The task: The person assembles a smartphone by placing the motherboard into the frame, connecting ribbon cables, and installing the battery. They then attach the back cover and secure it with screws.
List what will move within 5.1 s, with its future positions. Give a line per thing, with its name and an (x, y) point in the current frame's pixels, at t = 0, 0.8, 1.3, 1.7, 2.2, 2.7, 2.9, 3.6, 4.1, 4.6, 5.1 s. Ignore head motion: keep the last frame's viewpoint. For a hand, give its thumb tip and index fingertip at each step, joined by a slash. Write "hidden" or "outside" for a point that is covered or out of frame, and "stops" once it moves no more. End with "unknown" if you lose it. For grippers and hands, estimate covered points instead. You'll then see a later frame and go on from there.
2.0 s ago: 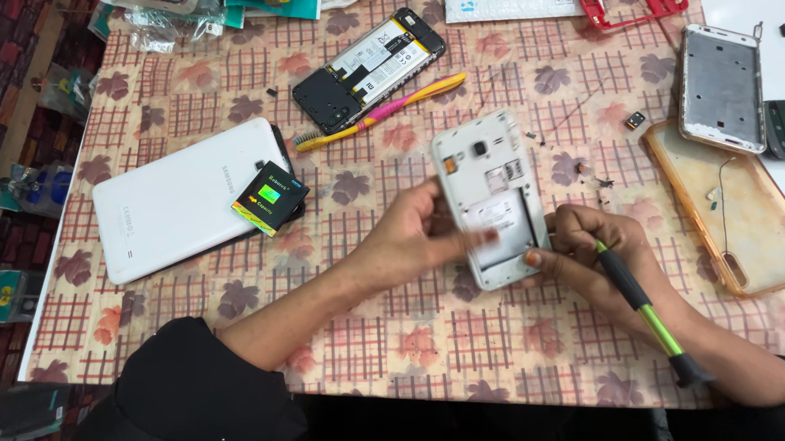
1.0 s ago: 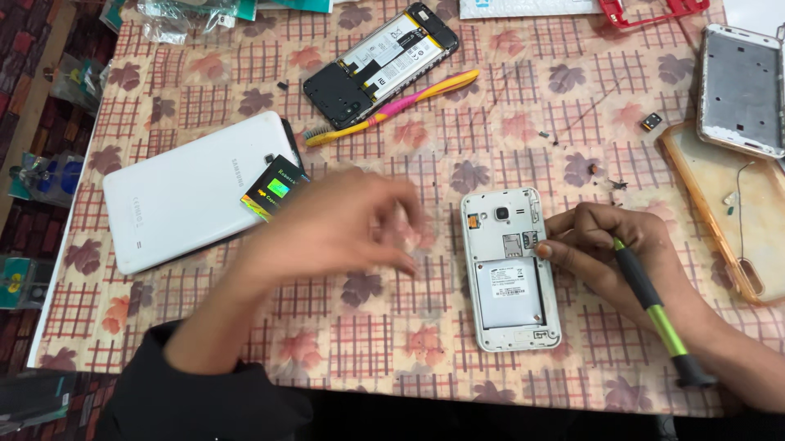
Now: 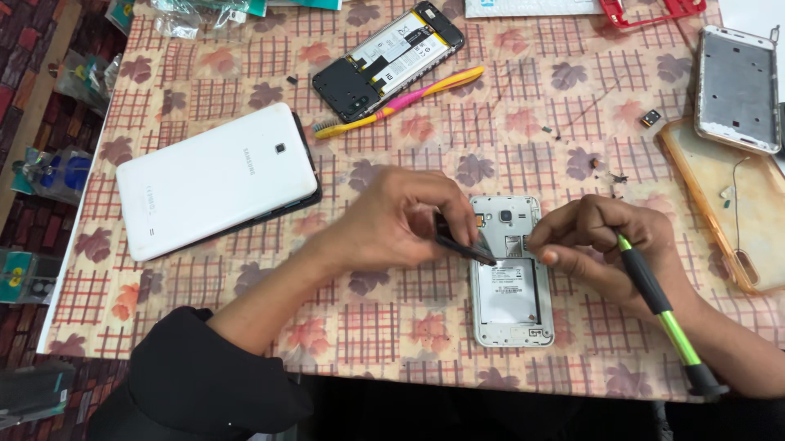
black and yellow phone battery: (464, 246) (504, 260) (533, 266) (516, 298) (509, 297) (508, 292) (511, 287) (513, 285) (511, 275) stops
green and black screwdriver: (662, 309) (661, 310) (670, 355) (619, 369) (588, 385) (574, 379) (574, 368) (567, 313) (710, 215) (636, 108) (691, 72)
left hand: (465, 247)/(460, 237) (489, 284)/(493, 268) (505, 284)/(503, 260) (477, 278)/(486, 271) (466, 291)/(513, 254) (491, 335)/(511, 206) (490, 332)/(511, 205) (490, 327)/(523, 178) (494, 233)/(500, 184) (476, 223)/(487, 200) (488, 263)/(498, 244)
right hand: (549, 248)/(605, 251) (546, 253)/(593, 249) (566, 283)/(630, 291) (527, 354)/(586, 314) (506, 344)/(560, 318) (504, 340)/(564, 321) (507, 340)/(567, 309) (531, 310)/(562, 252) (671, 177)/(608, 210) (638, 138)/(635, 142) (662, 130)/(636, 110)

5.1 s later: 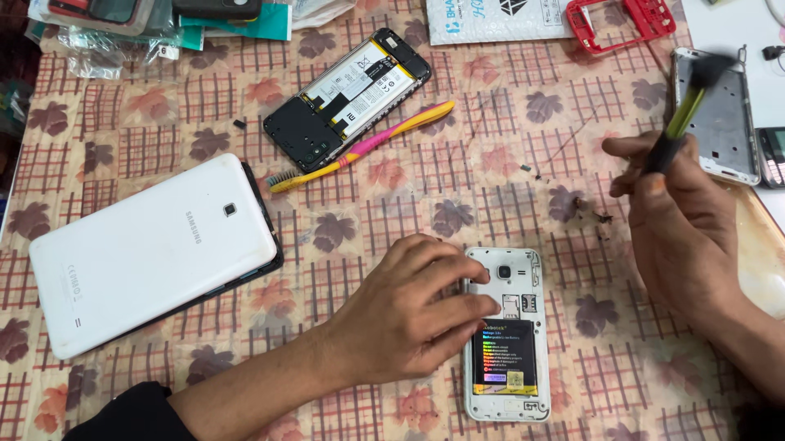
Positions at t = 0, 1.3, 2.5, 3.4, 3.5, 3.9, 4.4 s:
white smartphone with open back: (507, 333) (507, 334) (513, 346) stops
green and black screwdriver: (677, 126) (672, 207) (605, 274) stops
left hand: (475, 330)/(484, 309) (483, 337)/(475, 242) (489, 355)/(486, 247) (485, 349)/(477, 269) (485, 350)/(477, 269) (483, 352)/(475, 268) (482, 352)/(471, 266)
right hand: (650, 187)/(620, 161) (641, 201)/(615, 188) (570, 273)/(543, 261) stops

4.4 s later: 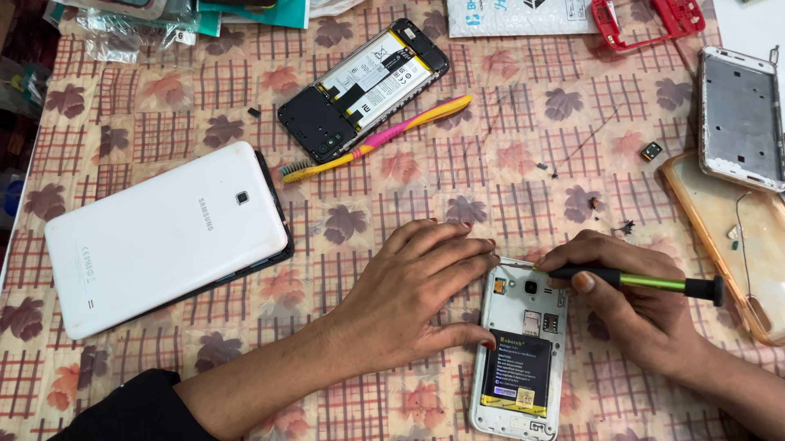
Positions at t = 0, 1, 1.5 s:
green and black screwdriver: (618, 278) (535, 221) (524, 224)
left hand: (489, 349)/(481, 263) (485, 358)/(496, 331) (489, 367)/(498, 345)
right hand: (582, 274)/(555, 263) (513, 256)/(583, 175) (518, 260)/(550, 194)

